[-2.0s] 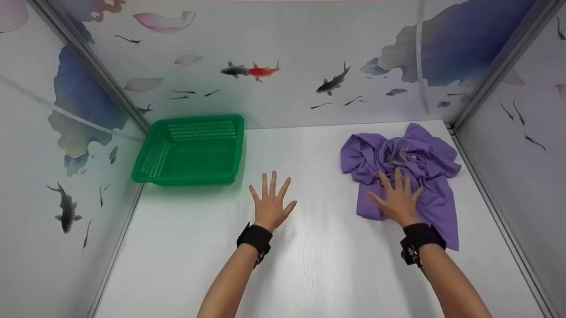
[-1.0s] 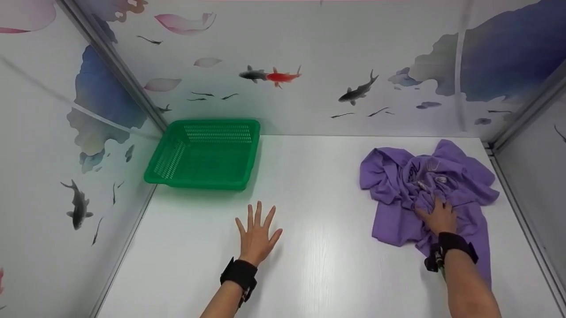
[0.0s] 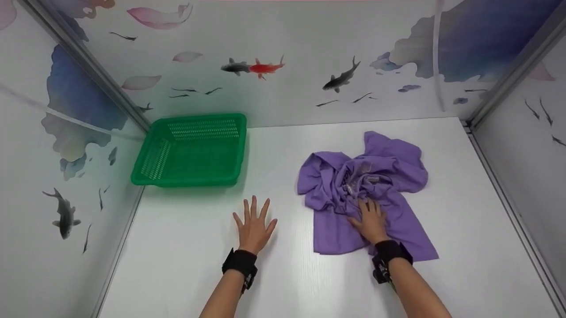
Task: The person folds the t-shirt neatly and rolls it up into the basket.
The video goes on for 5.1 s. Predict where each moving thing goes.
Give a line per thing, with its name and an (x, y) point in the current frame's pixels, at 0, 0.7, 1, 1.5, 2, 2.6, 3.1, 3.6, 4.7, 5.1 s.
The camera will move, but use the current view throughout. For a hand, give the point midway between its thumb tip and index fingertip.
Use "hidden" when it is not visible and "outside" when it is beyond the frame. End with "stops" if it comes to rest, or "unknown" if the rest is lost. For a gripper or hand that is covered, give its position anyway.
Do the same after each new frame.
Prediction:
purple t-shirt: (365, 192) (337, 205) (336, 205) (337, 206) (344, 210) (356, 209) (354, 205) (354, 201) stops
left hand: (277, 210) (272, 209) (272, 202) (280, 204) (263, 184) (262, 171) (264, 170) (265, 162) (283, 185) (281, 217)
right hand: (357, 209) (339, 218) (378, 201) (382, 196) (423, 191) (451, 193) (427, 170) (433, 153) (424, 185) (432, 213)

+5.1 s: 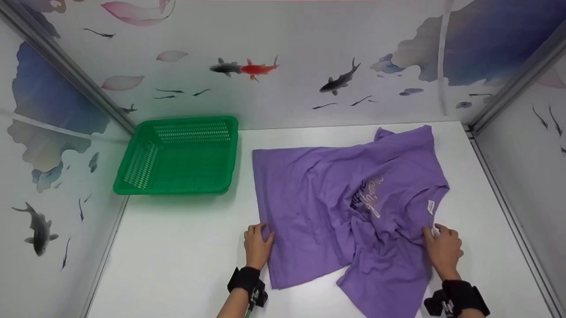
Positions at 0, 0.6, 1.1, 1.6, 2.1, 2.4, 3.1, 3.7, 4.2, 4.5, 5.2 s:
purple t-shirt: (352, 210) (352, 215) (353, 212) (353, 212) (353, 210) (354, 217) (353, 221) stops
left hand: (275, 228) (276, 253) (245, 236) (247, 230) unknown
right hand: (433, 226) (434, 252) (461, 251) (458, 262) (466, 267) (472, 267) (470, 269) (477, 280) (480, 286) (475, 293) (387, 217)

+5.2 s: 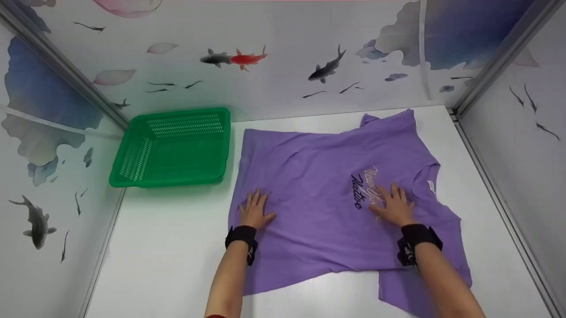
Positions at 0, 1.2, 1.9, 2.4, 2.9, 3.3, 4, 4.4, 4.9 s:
purple t-shirt: (347, 206) (339, 199) (339, 201) (339, 202) (340, 204) (341, 205) (341, 195) (338, 191) (339, 190)
left hand: (275, 205) (272, 201) (253, 258) (253, 279) (242, 278) (235, 277) (233, 236) (236, 221) (239, 215)
right hand: (378, 197) (384, 189) (450, 249) (453, 251) (457, 261) (460, 267) (459, 232) (448, 216) (440, 210)

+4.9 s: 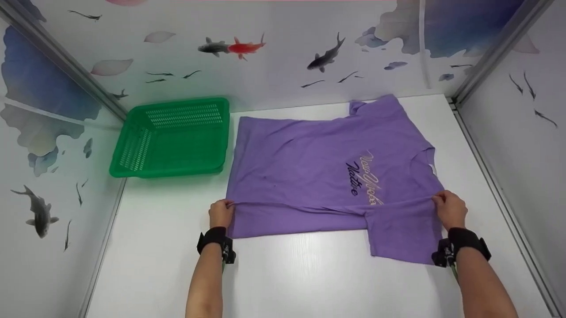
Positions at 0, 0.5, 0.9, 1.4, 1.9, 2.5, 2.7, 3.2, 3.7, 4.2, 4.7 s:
left hand: (239, 204) (238, 202) (267, 200) (355, 227) (380, 252) (382, 236) (382, 218) (375, 184) (368, 173) (367, 174) (360, 179)
right hand: (438, 197) (434, 196) (442, 215) (442, 244) (442, 256) (448, 240) (451, 220) (442, 174) (428, 160) (410, 160) (403, 158)

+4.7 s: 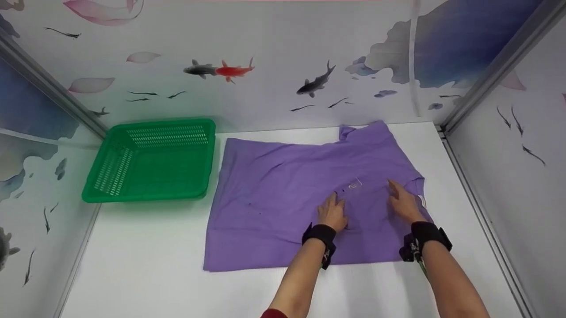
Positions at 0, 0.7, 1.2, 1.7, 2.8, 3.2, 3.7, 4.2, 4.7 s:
purple t-shirt: (318, 201) (321, 201) (323, 201) (326, 204) (328, 214) stops
left hand: (348, 209) (282, 208) (216, 241) (219, 257) (230, 222) (244, 189) (246, 159) (247, 147) (244, 150)
right hand: (393, 189) (416, 211) (433, 236) (438, 248) (426, 219) (411, 191) (407, 164) (400, 152) (400, 150)

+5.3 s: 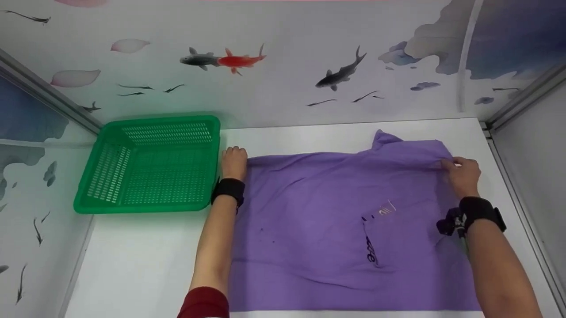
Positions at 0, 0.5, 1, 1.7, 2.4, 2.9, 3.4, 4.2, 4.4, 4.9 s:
purple t-shirt: (349, 228) (351, 238) (348, 242) (350, 244) (345, 244) (344, 244) (352, 246) (347, 245) stops
left hand: (246, 156) (244, 176) (243, 193) (250, 203) (365, 178) (380, 176) (390, 179) (392, 240) (388, 254) (385, 256)
right hand: (448, 162) (457, 181) (456, 205) (458, 204) (446, 174) (440, 169) (450, 180) (459, 251) (456, 263) (450, 264)

